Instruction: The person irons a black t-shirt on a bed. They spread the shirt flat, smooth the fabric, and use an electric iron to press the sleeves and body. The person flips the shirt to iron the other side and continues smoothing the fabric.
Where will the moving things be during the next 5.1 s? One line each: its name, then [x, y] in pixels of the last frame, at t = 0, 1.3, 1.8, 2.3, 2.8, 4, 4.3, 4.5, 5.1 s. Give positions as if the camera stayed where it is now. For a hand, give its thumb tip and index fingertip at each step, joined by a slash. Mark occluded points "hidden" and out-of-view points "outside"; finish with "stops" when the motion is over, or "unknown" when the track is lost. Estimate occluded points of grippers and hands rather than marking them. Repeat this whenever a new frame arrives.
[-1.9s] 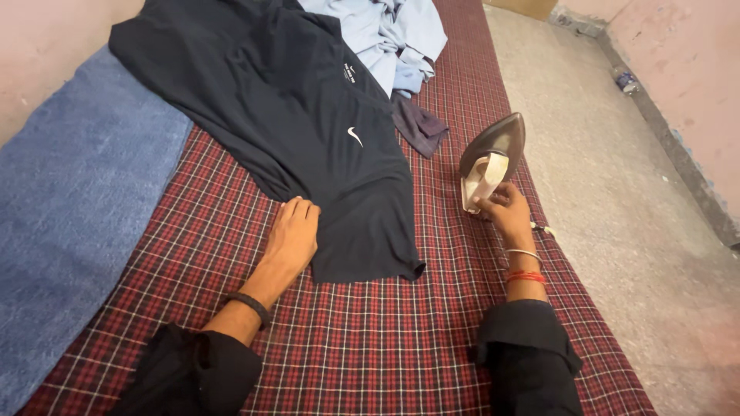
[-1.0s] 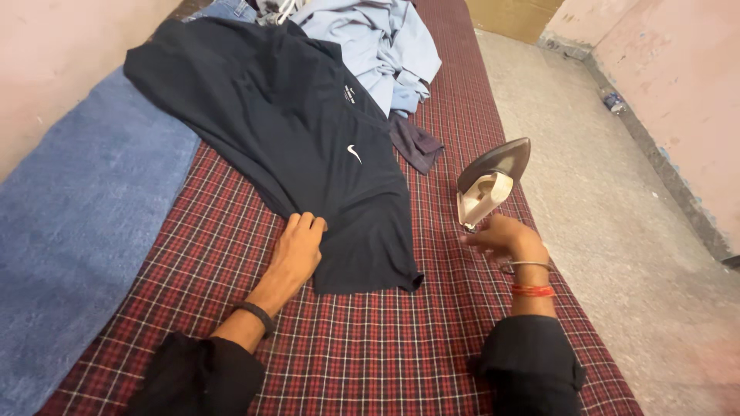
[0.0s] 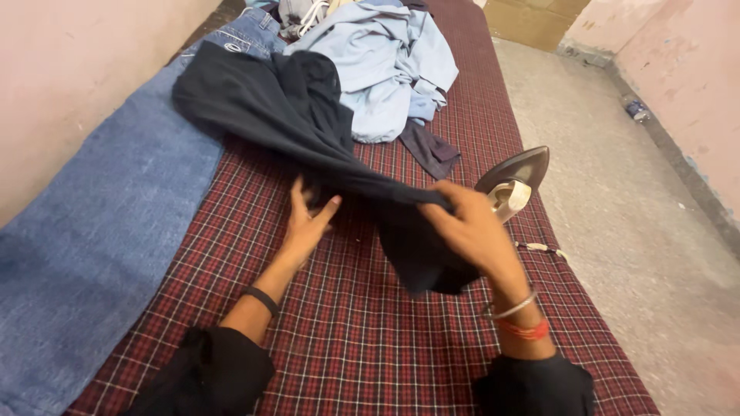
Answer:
black t-shirt: [318, 144] [349, 254] [358, 262] [359, 233] [354, 228] [379, 77] [344, 152] [342, 183] [345, 188]
left hand: [333, 201]/[303, 180] [247, 250]/[241, 230] [268, 248]/[253, 233] [176, 148]/[155, 141] [162, 123]/[153, 142] [192, 21]/[190, 17] [174, 96]/[171, 92] [163, 160]/[158, 156] [182, 204]/[154, 195]
right hand: [425, 206]/[422, 203] [559, 266]/[551, 254] [590, 276]/[578, 265] [647, 284]/[642, 273] [645, 283]/[632, 275] [638, 154]/[658, 124] [524, 197]/[521, 189] [502, 249]/[502, 240] [502, 295]/[501, 278]

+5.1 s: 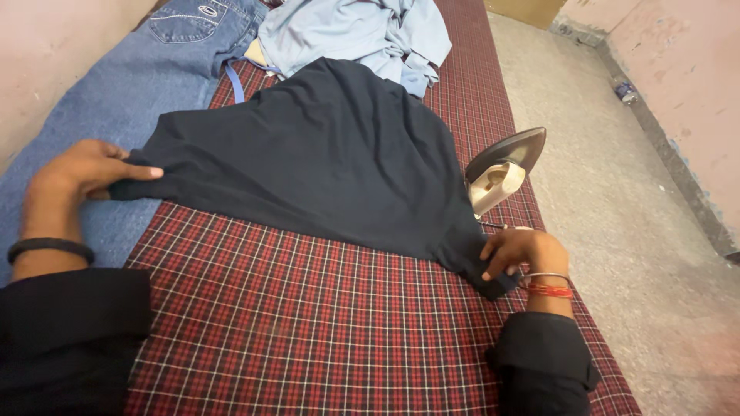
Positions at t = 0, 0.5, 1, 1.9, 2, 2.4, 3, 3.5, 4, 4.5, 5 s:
black t-shirt: [330, 164] [326, 163] [326, 166] [325, 176] [324, 180] [326, 180] [320, 183] [313, 182] stops
cream electric iron: [502, 173] [502, 173] [502, 173] [502, 173] [502, 173] [502, 173] [502, 172] [450, 182] [394, 243] [408, 255] [399, 255]
left hand: [153, 178]/[122, 167] [118, 179]/[99, 175] [130, 170]/[96, 178] [127, 209]/[116, 204] [125, 213]/[111, 204] [186, 168]/[142, 148] [152, 154]/[122, 154] [208, 166]/[177, 151] [326, 291]/[321, 273] [345, 248]/[336, 210] [335, 254]/[319, 200]
right hand: [487, 278]/[488, 260] [503, 259]/[518, 246] [512, 248]/[519, 242] [534, 288]/[534, 282] [538, 290]/[544, 289] [503, 222]/[526, 209] [494, 196]/[506, 181] [504, 202]/[492, 169] [423, 209]/[417, 190] [398, 232]/[418, 224] [404, 220]/[422, 231]

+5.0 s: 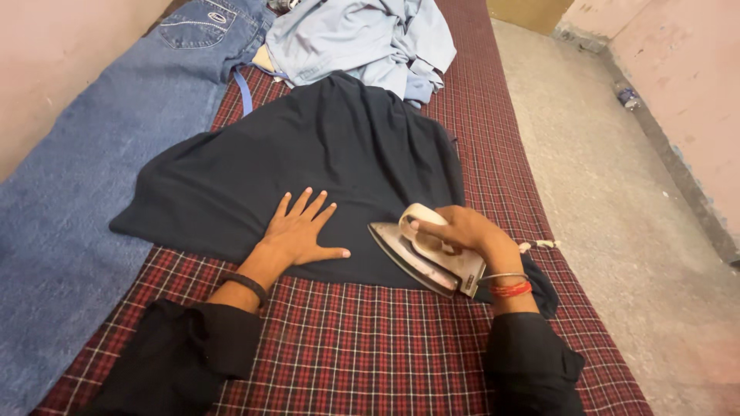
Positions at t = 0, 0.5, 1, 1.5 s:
cream electric iron: [427, 252] [418, 238] stops
right hand: [417, 223]/[433, 233] [410, 201]/[437, 214] [423, 219]/[421, 179] [416, 221]/[412, 188]

